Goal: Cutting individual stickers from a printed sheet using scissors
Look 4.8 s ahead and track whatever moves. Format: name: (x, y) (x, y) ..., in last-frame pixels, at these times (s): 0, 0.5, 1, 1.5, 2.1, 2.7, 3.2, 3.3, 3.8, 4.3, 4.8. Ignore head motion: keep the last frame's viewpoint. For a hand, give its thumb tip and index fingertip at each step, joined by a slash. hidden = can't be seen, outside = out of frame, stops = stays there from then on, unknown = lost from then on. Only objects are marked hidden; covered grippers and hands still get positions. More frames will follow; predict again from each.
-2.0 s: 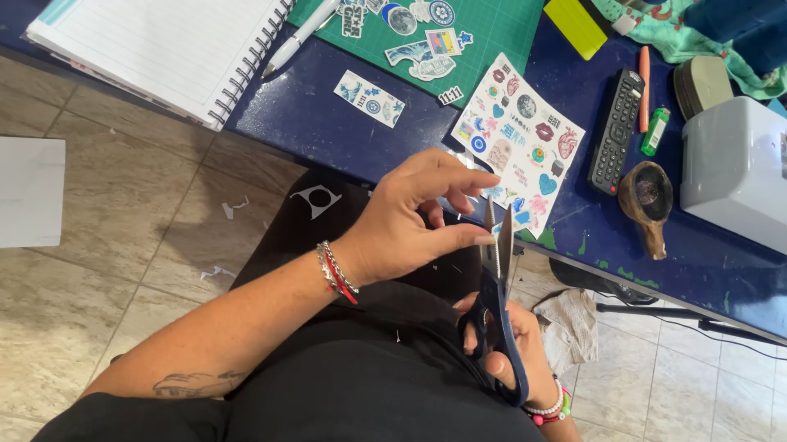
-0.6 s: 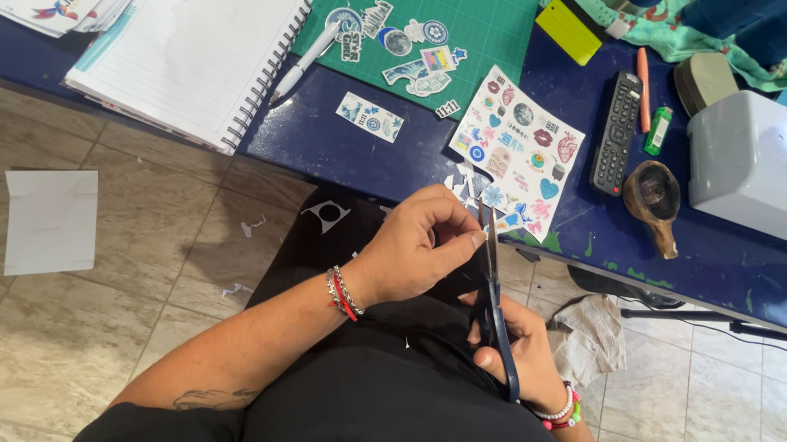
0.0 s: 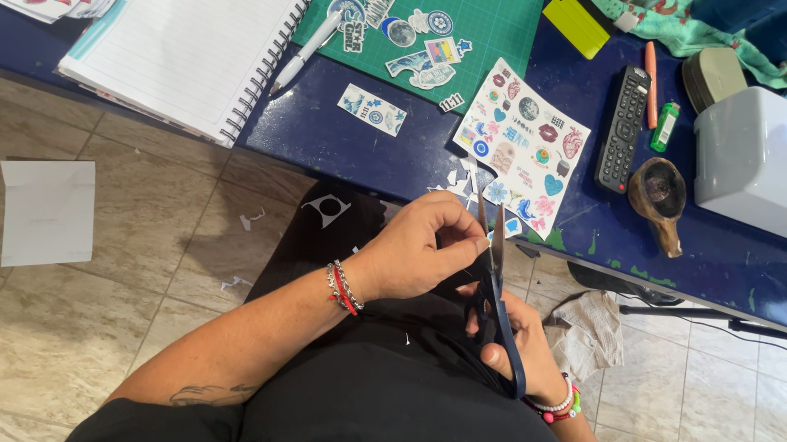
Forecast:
navy-handled scissors: (491, 292) (493, 291) (491, 293) (489, 293) (475, 297) (477, 298) (476, 296) (477, 295) (475, 295) (471, 299) (470, 300)
small blue and orange sticker: (508, 227) (511, 227) (503, 224) (502, 223) (465, 247) (473, 239) (472, 240) (473, 238) (467, 234) (458, 236) (456, 241)
left hand: (482, 243)/(475, 250) (484, 238)/(472, 248) (476, 236)/(467, 242) (477, 216)/(468, 220) (481, 182)/(478, 242) (481, 185)/(427, 215) (463, 174)/(452, 234) (464, 179)/(431, 223) (470, 239)/(487, 213) (457, 253)/(482, 221) (453, 259)/(476, 233)
right hand: (487, 349)/(459, 294) (488, 349)/(463, 296) (477, 344)/(462, 293) (480, 345)/(461, 294) (480, 356)/(454, 322) (484, 356)/(448, 304) (482, 353)/(448, 310) (482, 352)/(449, 309) (481, 356)/(447, 310) (501, 369)/(444, 331) (501, 368)/(439, 328)

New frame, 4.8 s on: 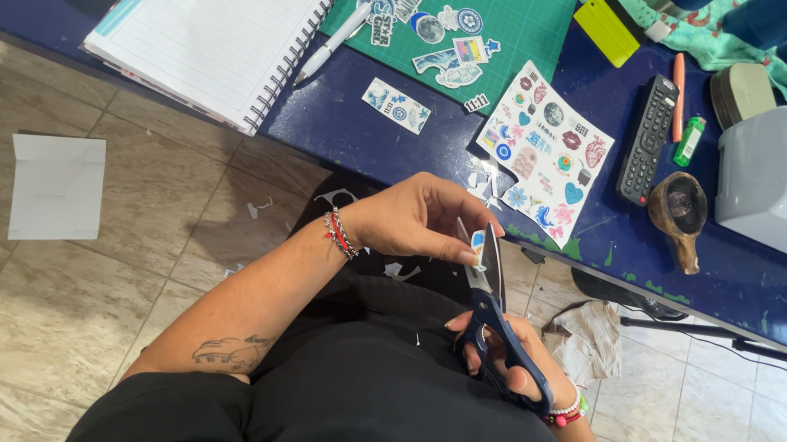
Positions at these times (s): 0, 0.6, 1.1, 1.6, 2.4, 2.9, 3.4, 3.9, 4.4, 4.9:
small blue and orange sticker: (477, 244) (476, 239) (474, 240) (474, 241) (471, 240) (475, 238) (476, 236) (486, 233) (492, 243) (499, 245)
left hand: (473, 263)/(498, 238) (471, 257)/(488, 227) (470, 262)/(485, 228) (468, 262)/(486, 229) (465, 260)/(482, 229) (471, 257)/(491, 227) (474, 259)/(487, 222) (481, 221)/(469, 221) (489, 233)/(466, 249) (492, 235)/(471, 250)
right hand: (517, 377)/(450, 331) (508, 369)/(455, 327) (504, 367)/(456, 327) (505, 374)/(457, 330) (504, 373)/(458, 332) (503, 370)/(459, 330) (500, 369)/(459, 327) (493, 360)/(462, 318) (497, 361)/(457, 301) (498, 355)/(462, 302)

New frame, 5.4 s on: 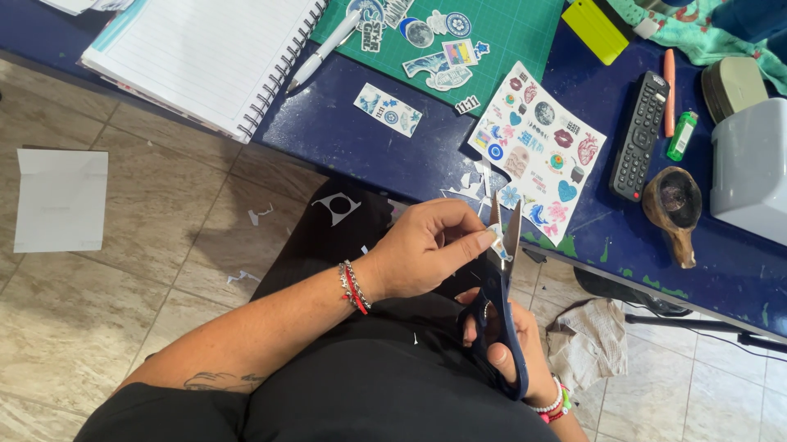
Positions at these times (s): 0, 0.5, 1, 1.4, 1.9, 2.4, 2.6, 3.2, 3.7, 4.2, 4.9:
right hand: (495, 349)/(461, 300) (496, 347)/(462, 303) (494, 352)/(460, 307) (493, 353)/(461, 310) (496, 353)/(470, 337) (491, 343)/(459, 297) (489, 341)/(459, 294) (479, 335)/(463, 291) (496, 342)/(460, 289) stops

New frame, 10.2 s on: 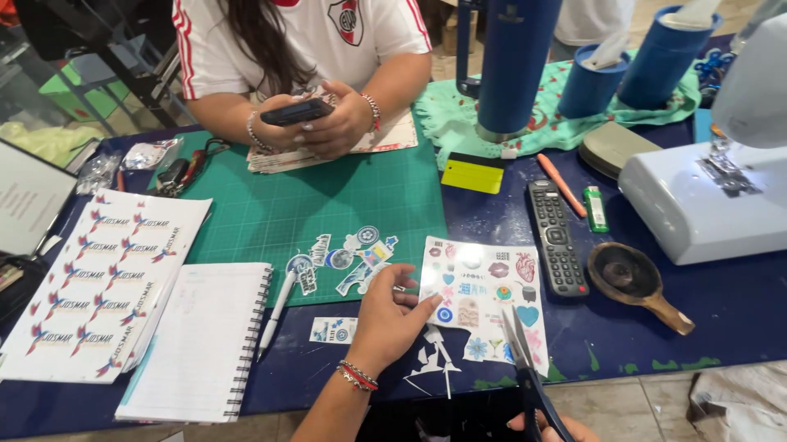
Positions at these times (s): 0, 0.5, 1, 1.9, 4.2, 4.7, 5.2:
colorful printed sticker sheet: (484, 297) (435, 257) (416, 285) (408, 295) (447, 327) (459, 317) (436, 283)
pale blue snowflake sticker: hidden hidden hidden hidden (424, 405) (419, 391) (432, 350)
left hand: (438, 299)/(414, 271) (409, 297)/(394, 265) (388, 338)/(370, 295) (386, 352)/(364, 310) (390, 344)/(400, 298) (406, 328)/(410, 279) (436, 352)/(421, 338)

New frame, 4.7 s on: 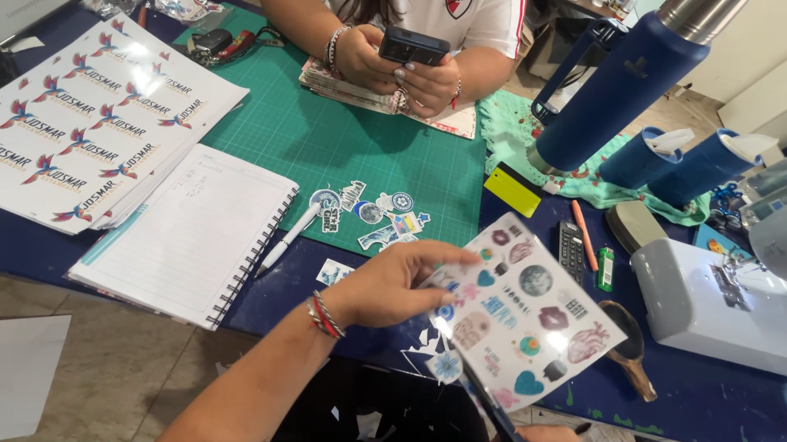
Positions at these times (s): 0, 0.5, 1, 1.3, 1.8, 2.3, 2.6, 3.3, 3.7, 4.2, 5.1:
navy-handled scissors: hidden (485, 385) (482, 386) (481, 398) (479, 424) outside outside outside outside outside outside
colorful printed sticker sheet: (521, 313) (494, 274) (519, 298) (485, 315) (462, 335) stops
pale blue snowflake sticker: (446, 366) (458, 333) (453, 346) (445, 329) (440, 365) (479, 429) (479, 429) (482, 430) (477, 425) (474, 422) (464, 418)
left hand: (453, 303)/(474, 259) (462, 336)/(451, 318) (456, 342)/(465, 299) (448, 329)/(454, 293) (444, 361)/(446, 347) (478, 421)/(475, 413) (479, 424)/(475, 413) (484, 434)/(473, 421) (476, 429)/(475, 421) (472, 420)/(477, 408) (466, 415)/(459, 403)

